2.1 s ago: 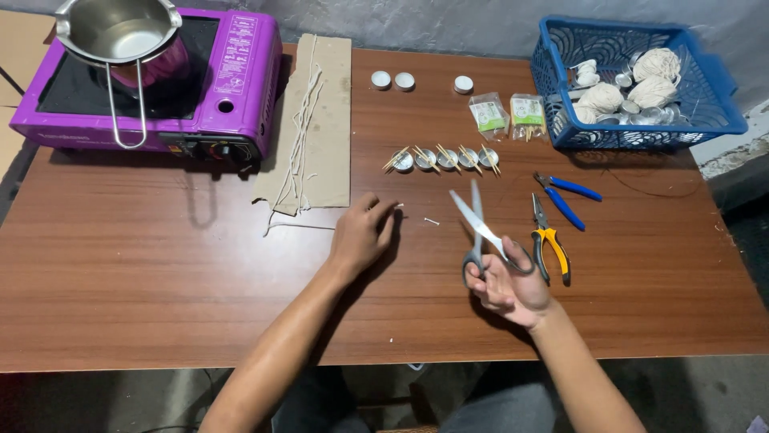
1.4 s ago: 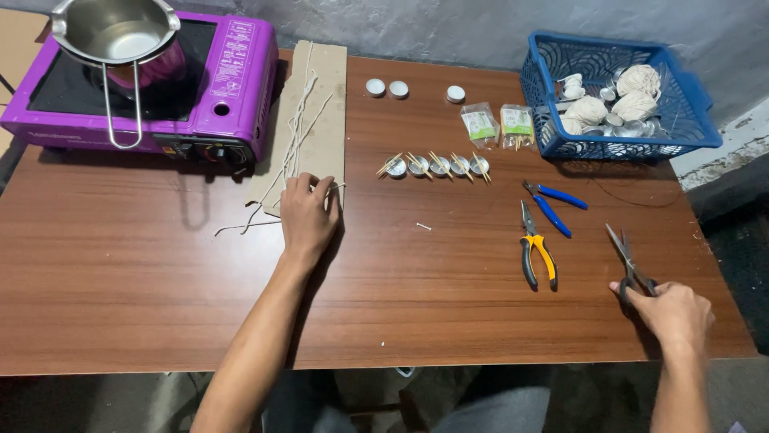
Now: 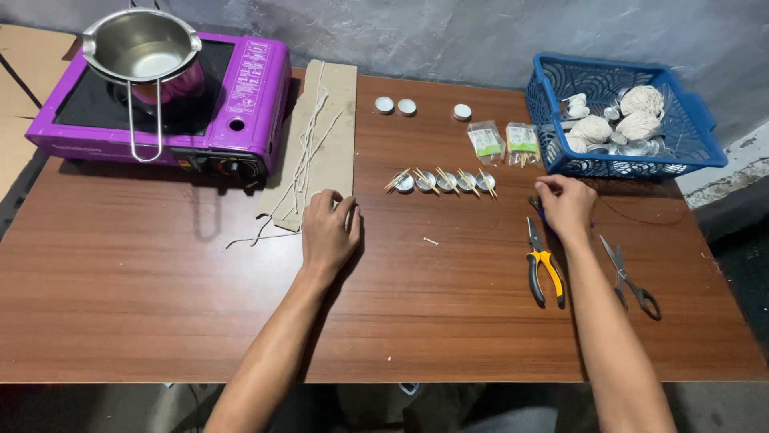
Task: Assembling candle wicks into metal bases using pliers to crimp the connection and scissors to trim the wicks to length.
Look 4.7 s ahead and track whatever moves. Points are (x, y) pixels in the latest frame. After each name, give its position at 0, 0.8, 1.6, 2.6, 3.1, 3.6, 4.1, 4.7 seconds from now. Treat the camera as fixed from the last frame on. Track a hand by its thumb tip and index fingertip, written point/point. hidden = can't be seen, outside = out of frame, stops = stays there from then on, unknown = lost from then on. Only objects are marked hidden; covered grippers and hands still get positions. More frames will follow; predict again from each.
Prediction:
pair of wooden toothpicks: hidden hidden (532, 173) (426, 249) stops
left hand: (355, 210)/(352, 203) (358, 210)/(355, 204) (354, 206)/(353, 198) (408, 249)/(416, 242) (410, 252)/(414, 246) stops
right hand: (537, 186)/(538, 180) (522, 165)/(526, 164) (540, 185)/(542, 182) (440, 255)/(439, 252) (440, 252)/(435, 251) (443, 252)/(437, 251) (445, 246)/(438, 246) (445, 245)/(439, 244)

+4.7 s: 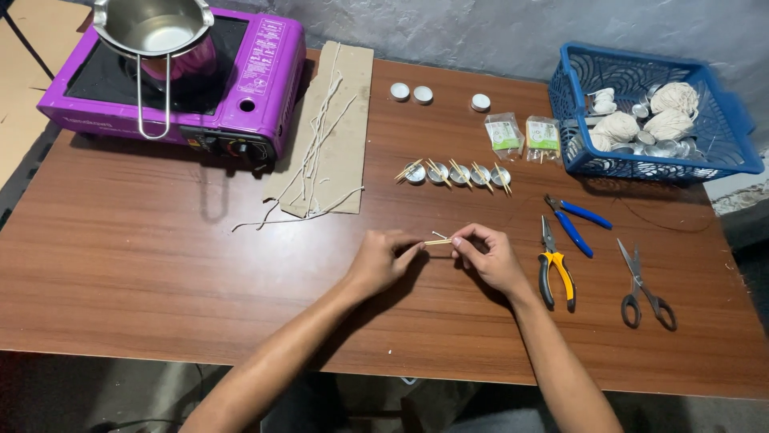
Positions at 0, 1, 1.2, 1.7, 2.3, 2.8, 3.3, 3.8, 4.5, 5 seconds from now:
short white wick piece: (439, 235) (466, 227) (458, 230) (436, 240) (436, 240) (434, 246) stops
left hand: (422, 247)/(426, 244) (415, 243)/(419, 235) (415, 245)/(421, 237) (418, 250)/(423, 242) (416, 249)/(422, 243) (415, 249)/(421, 245) (412, 250)/(420, 245) (431, 255)/(435, 250) (425, 258)/(425, 259) (424, 260)/(424, 262)
right hand: (455, 241)/(449, 239) (474, 229)/(471, 228) (465, 234)/(461, 233) (447, 241)/(445, 244) (452, 248)/(448, 231) (439, 248)/(433, 243) (437, 253)/(431, 248) (439, 249)/(434, 244) (437, 250)/(430, 242) (435, 252)/(429, 250)

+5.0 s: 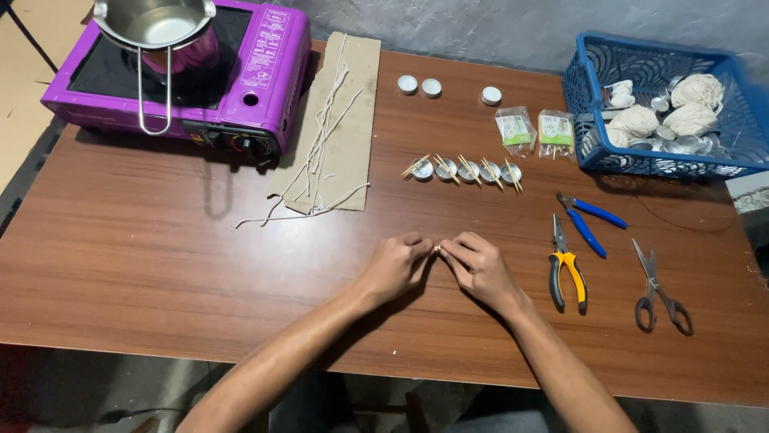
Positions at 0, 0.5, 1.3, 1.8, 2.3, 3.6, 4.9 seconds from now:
short white wick piece: (437, 249) (436, 242) (438, 246) (437, 247) (437, 248) hidden (462, 232)
pair of wooden toothpicks: (437, 249) (436, 244) (438, 246) (437, 247) (437, 248) (466, 220) (463, 229)
left hand: (429, 258)/(429, 260) (432, 251)/(435, 255) (431, 254)/(436, 257) (436, 252)/(438, 256) (432, 257)/(437, 259) (453, 234)/(449, 237) (448, 241)/(453, 238)
right hand: (440, 250)/(435, 247) (441, 247)/(433, 243) (442, 251)/(435, 244) (442, 250)/(436, 244) (441, 250)/(435, 248) (479, 226)/(477, 219) (467, 233)/(464, 226)

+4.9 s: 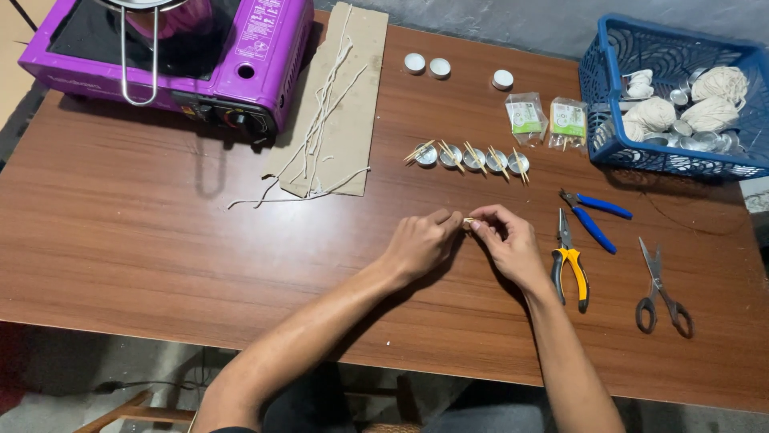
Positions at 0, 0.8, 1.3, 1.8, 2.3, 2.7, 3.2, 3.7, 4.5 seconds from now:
short white wick piece: (466, 223) (465, 222) (469, 221) (471, 226) (468, 223) (466, 222) (468, 225) (467, 226) (466, 249)
pair of wooden toothpicks: (467, 220) (472, 221) (471, 220) (474, 225) (471, 223) (470, 223) (469, 227) (467, 227) (472, 252)
thin copper wire: hidden hidden hidden hidden hidden hidden hidden (494, 212) (526, 212)
left hand: (451, 231)/(457, 229) (456, 224)/(459, 228) (460, 226)/(461, 229) (450, 237)/(463, 223) (454, 233)/(459, 230) (459, 226)/(460, 231) (460, 230)/(459, 237) (460, 230)/(461, 235) (456, 254)/(465, 254)
right hand: (471, 224)/(469, 216) (475, 227)/(472, 217) (476, 220)/(471, 213) (476, 230)/(473, 222) (475, 227)/(472, 220) (473, 230)/(470, 218) (475, 228)/(472, 224) (473, 228)/(470, 227) (475, 242)/(469, 241)

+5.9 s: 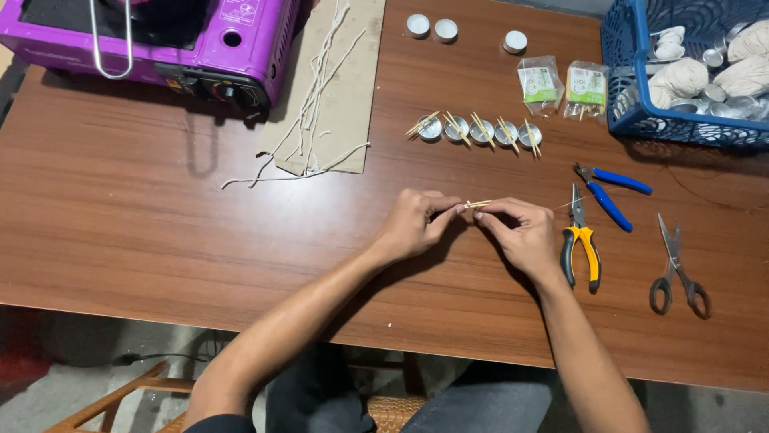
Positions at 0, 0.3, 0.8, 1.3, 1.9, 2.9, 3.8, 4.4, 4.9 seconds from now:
blue-handled wire cutters: (608, 189) (608, 189) (608, 189) (608, 189) (608, 189) (622, 208) (506, 241) stops
short white wick piece: (467, 206) (470, 210) (465, 223) (457, 202) (460, 207) (462, 210) (468, 219) stops
pair of wooden toothpicks: (476, 204) (479, 208) (472, 222) (463, 200) (467, 204) (467, 208) (474, 217) stops
thin copper wire: (565, 204) (565, 212) (547, 199) (531, 187) (510, 191) (510, 191) (514, 198) stops
left hand: (460, 209)/(472, 205) (462, 213)/(474, 206) (455, 228)/(466, 226) (452, 207)/(458, 209) (454, 210)/(456, 215) (454, 212)/(463, 208) (459, 221)/(466, 218) stops
right hand: (478, 215)/(476, 213) (476, 214)/(475, 211) (482, 210)/(477, 208) (477, 211)/(472, 208) (551, 259)/(591, 254) (616, 220)/(625, 216) (495, 243)/(517, 248) stops

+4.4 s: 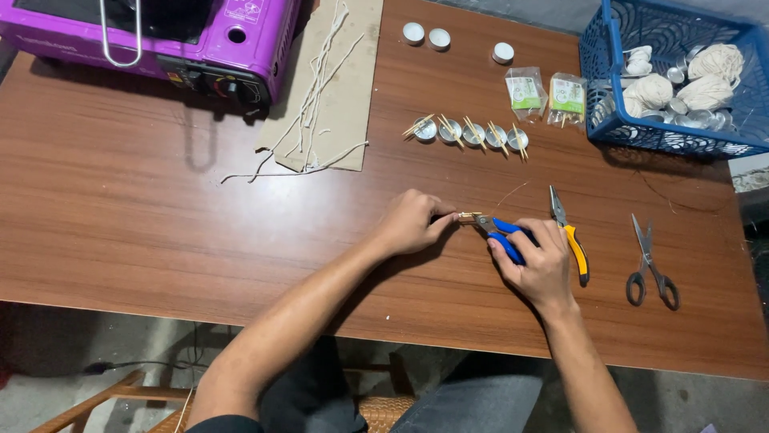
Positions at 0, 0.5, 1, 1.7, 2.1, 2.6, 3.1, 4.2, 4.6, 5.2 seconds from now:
blue-handled wire cutters: (503, 235) (504, 235) (504, 234) (501, 235) (500, 235) (512, 227) (538, 228) (586, 192) (603, 196) (603, 196)
yellow and black needle-nose pliers: (566, 231) (566, 231) (566, 231) (566, 231) (566, 231) (566, 231) (566, 231) (566, 231) (559, 255) (567, 233)
short white wick piece: (463, 216) (464, 216) (463, 216) (463, 218) (463, 217) (463, 217) (460, 216) (457, 192) (458, 194) (462, 208)
pair of wooden toothpicks: (469, 215) (468, 215) (469, 215) (468, 218) (468, 217) (469, 216) (466, 215) (465, 190) (466, 191) (464, 208)
left hand: (455, 218)/(461, 215) (454, 219)/(461, 215) (455, 219)/(461, 216) (455, 221)/(460, 216) (455, 221)/(460, 218) (455, 221)/(459, 217) (454, 220)/(458, 216) (450, 197)/(455, 190) (450, 197)/(458, 191) (454, 211)/(463, 205)
right hand: (493, 237)/(510, 244) (493, 238)/(510, 246) (494, 236)/(512, 246) (492, 238)/(510, 246) (488, 239)/(507, 247) (503, 228)/(520, 244) (527, 232)/(545, 245) (572, 191)/(579, 184) (539, 192)/(538, 183) (472, 210)/(468, 206)

